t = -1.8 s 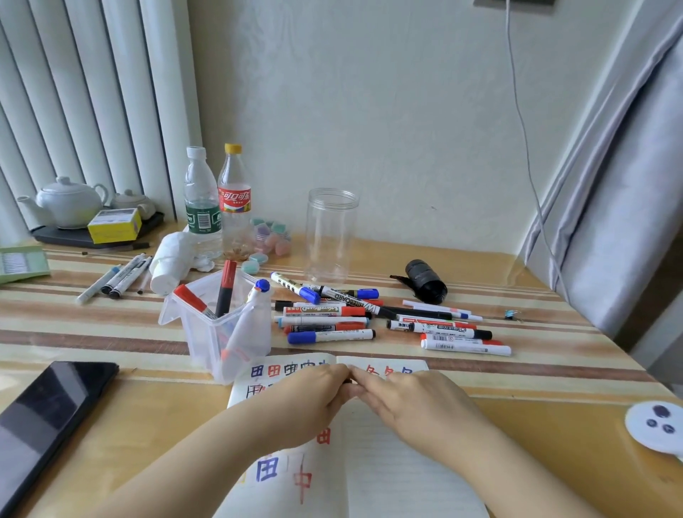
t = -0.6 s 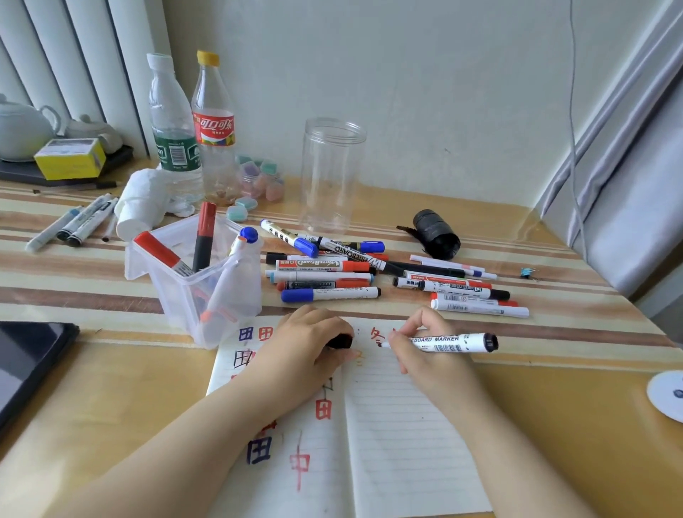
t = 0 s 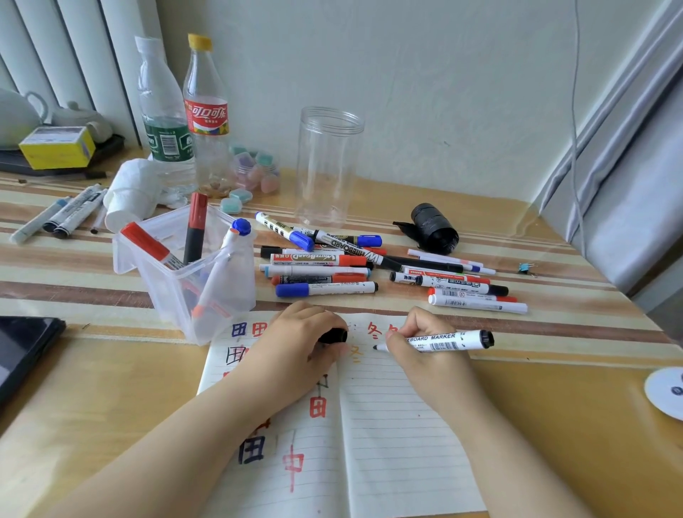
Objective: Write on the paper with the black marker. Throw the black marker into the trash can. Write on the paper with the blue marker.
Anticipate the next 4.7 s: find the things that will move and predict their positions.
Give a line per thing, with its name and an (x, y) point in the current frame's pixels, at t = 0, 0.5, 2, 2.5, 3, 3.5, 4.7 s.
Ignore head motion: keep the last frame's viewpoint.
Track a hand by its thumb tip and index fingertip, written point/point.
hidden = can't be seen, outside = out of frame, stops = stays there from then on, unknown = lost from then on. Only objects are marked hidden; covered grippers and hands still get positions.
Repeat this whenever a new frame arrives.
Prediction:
black whiteboard marker with white barrel: (438, 342) (436, 345) (271, 335) hidden hidden hidden hidden
black marker cap: (333, 335) (333, 337) (147, 381) hidden hidden hidden hidden
blue marker with white barrel: (331, 288) (331, 288) (331, 288) hidden hidden hidden (316, 285)
left hand: (338, 343)/(348, 329) (341, 344)/(349, 329) (156, 376)/(178, 395) unknown
right hand: (386, 332)/(411, 350) (385, 337)/(409, 355) (222, 297)/(219, 355) unknown

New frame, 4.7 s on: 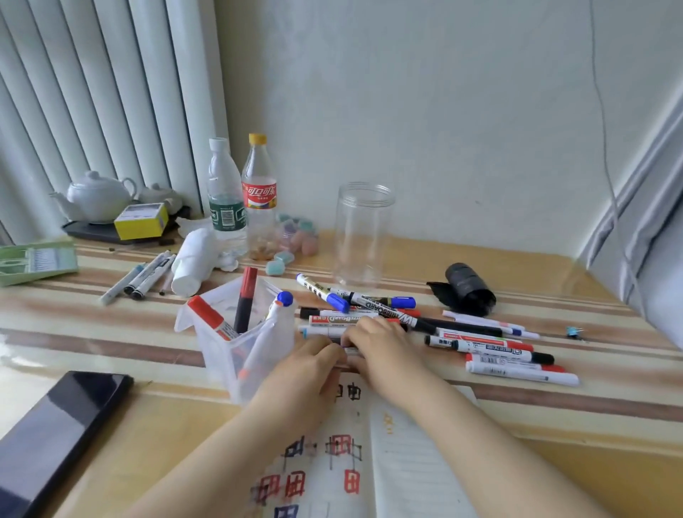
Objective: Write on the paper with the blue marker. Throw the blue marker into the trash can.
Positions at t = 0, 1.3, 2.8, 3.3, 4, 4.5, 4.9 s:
blue marker with white barrel: (350, 350) (439, 396) (472, 420) (473, 421) (517, 393) (437, 379) (392, 375)
blue marker cap: hidden (370, 386) (380, 402) (380, 402) (396, 389) (345, 404) (316, 401)
left hand: (332, 374)/(344, 365) (388, 387)/(378, 388) (379, 419)/(386, 402) (376, 423)/(384, 402) (411, 399)/(417, 376) (361, 409)/(372, 399) (329, 404)/(342, 394)
right hand: (340, 346)/(341, 336) (428, 392)/(422, 336) (418, 406)/(443, 426) (421, 401)/(444, 420) (436, 376)/(456, 398) (378, 386)/(381, 399) (358, 358)/(387, 398)

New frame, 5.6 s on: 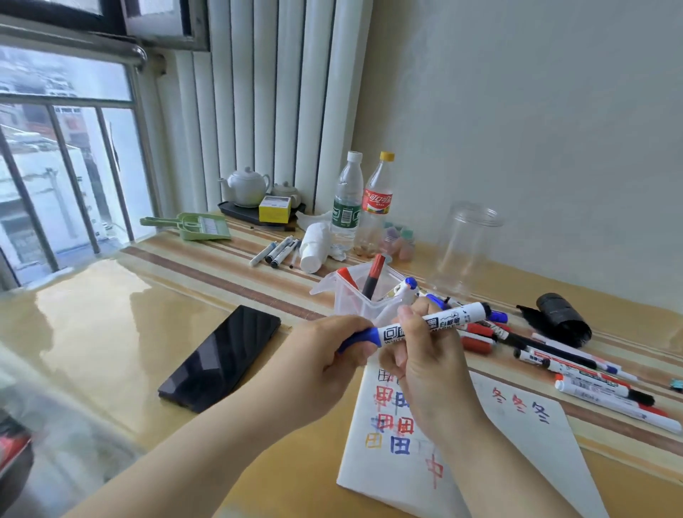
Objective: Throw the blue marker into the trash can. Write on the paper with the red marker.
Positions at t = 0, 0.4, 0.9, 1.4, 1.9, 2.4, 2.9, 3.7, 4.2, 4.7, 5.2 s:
blue marker with white barrel: (423, 325) (194, 274) outside hidden hidden hidden hidden hidden hidden hidden hidden
blue marker cap: (361, 339) (119, 307) outside hidden hidden hidden hidden hidden hidden hidden hidden
red marker with dark barrel: (467, 341) (467, 341) (467, 341) (467, 341) (467, 341) (449, 338) (450, 321) (518, 369) (580, 414) (566, 401) (556, 416)
red marker cap: (478, 345) (478, 345) (478, 345) (478, 345) (478, 345) hidden hidden (487, 400) (459, 373) (462, 384) (460, 394)
left hand: (373, 336)/(382, 341) (146, 304)/(154, 294) outside outside (282, 337)/(292, 325) (466, 347)/(469, 338) (459, 346)/(464, 335) (522, 401)/(515, 406) (490, 372)/(488, 370) (486, 381)/(493, 373) (476, 394)/(480, 389)
right hand: (394, 303)/(411, 341) (144, 281)/(156, 290) outside outside (311, 352)/(303, 349) (475, 345)/(461, 325) (463, 331)/(463, 328) (514, 412)/(508, 401) (562, 393)/(547, 358) (541, 370)/(515, 381) (511, 395)/(532, 417)

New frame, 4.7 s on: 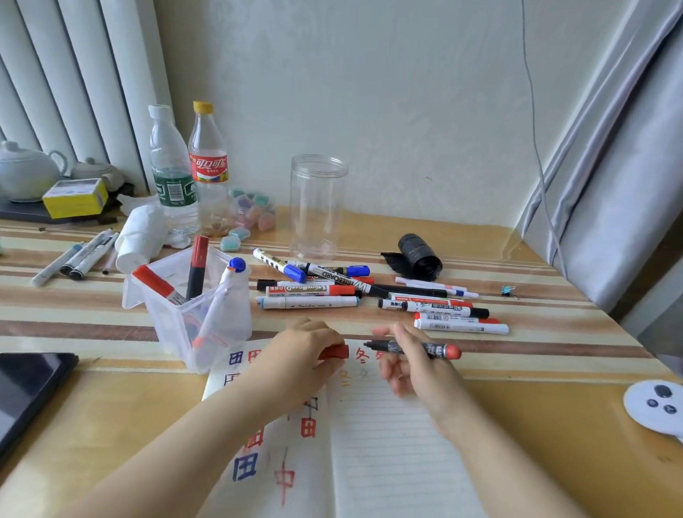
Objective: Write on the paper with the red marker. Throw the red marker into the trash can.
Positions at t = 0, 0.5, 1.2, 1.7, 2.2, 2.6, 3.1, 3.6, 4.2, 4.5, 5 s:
red marker with dark barrel: (413, 348) (405, 357) (403, 361) (405, 362) (440, 346) (414, 353) outside hidden hidden hidden hidden
red marker cap: (335, 351) (333, 353) (332, 355) (331, 354) (347, 356) (327, 379) outside hidden hidden hidden hidden
left hand: (342, 350)/(351, 338) (336, 366)/(342, 357) (337, 364)/(342, 353) (337, 362)/(343, 353) (361, 364)/(370, 352) (351, 375)/(361, 371) (5, 476)/(15, 490) unknown
right hand: (389, 324)/(369, 342) (371, 354)/(389, 372) (370, 359)/(389, 376) (371, 356)/(385, 374) (381, 332)/(402, 354) (355, 352)/(368, 362) (106, 343)/(128, 387) unknown

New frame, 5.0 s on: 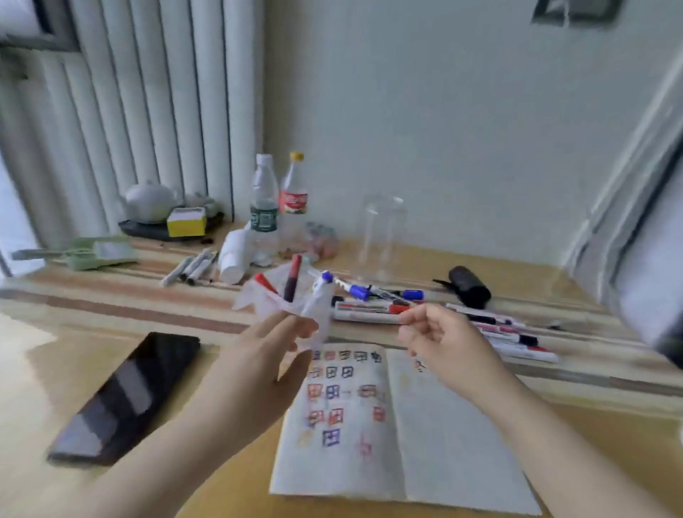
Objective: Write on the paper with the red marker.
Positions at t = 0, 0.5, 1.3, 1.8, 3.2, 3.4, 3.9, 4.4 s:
all-white marker: (523, 354) (506, 348) (455, 332) (428, 365) (499, 369) (512, 356) (484, 370) (479, 375)
white marker cap: hidden hidden (420, 336) hidden (418, 355) (411, 352) (405, 358) (401, 357)
left hand: (309, 359)/(319, 336) (448, 330)/(454, 315) (429, 333)/(427, 331) (429, 358)/(420, 363) (427, 353)/(437, 342) (423, 350)/(423, 334) (415, 361)/(410, 361) (413, 355)/(412, 345)
right hand: (396, 331)/(395, 328) (509, 349)/(503, 338) (452, 343)/(450, 350) (427, 375)/(426, 374) (476, 344)/(455, 339) (469, 337)/(462, 345) (437, 362)/(454, 373) (431, 368)/(451, 381)

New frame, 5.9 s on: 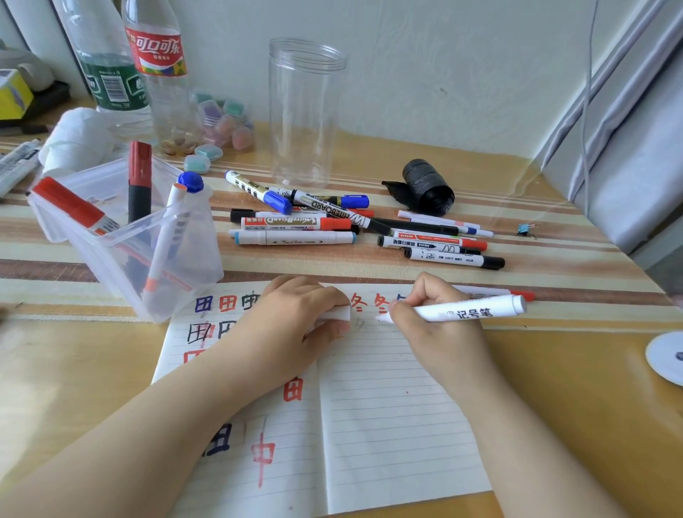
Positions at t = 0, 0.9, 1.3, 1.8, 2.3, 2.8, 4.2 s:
all-white marker: (456, 311) (456, 310) (456, 311) (463, 308) (466, 309) (508, 305) (452, 289)
left hand: (346, 329)/(346, 316) (351, 318)/(346, 310) (349, 320)/(347, 311) (349, 319)/(346, 311) (348, 317)/(346, 310) (348, 311)/(345, 299) (366, 321)/(365, 329)
right hand: (389, 301)/(417, 319) (393, 301)/(422, 321) (394, 307)/(419, 325) (401, 305)/(427, 322) (399, 307)/(431, 324) (439, 274)/(460, 303) (359, 294)/(382, 312)

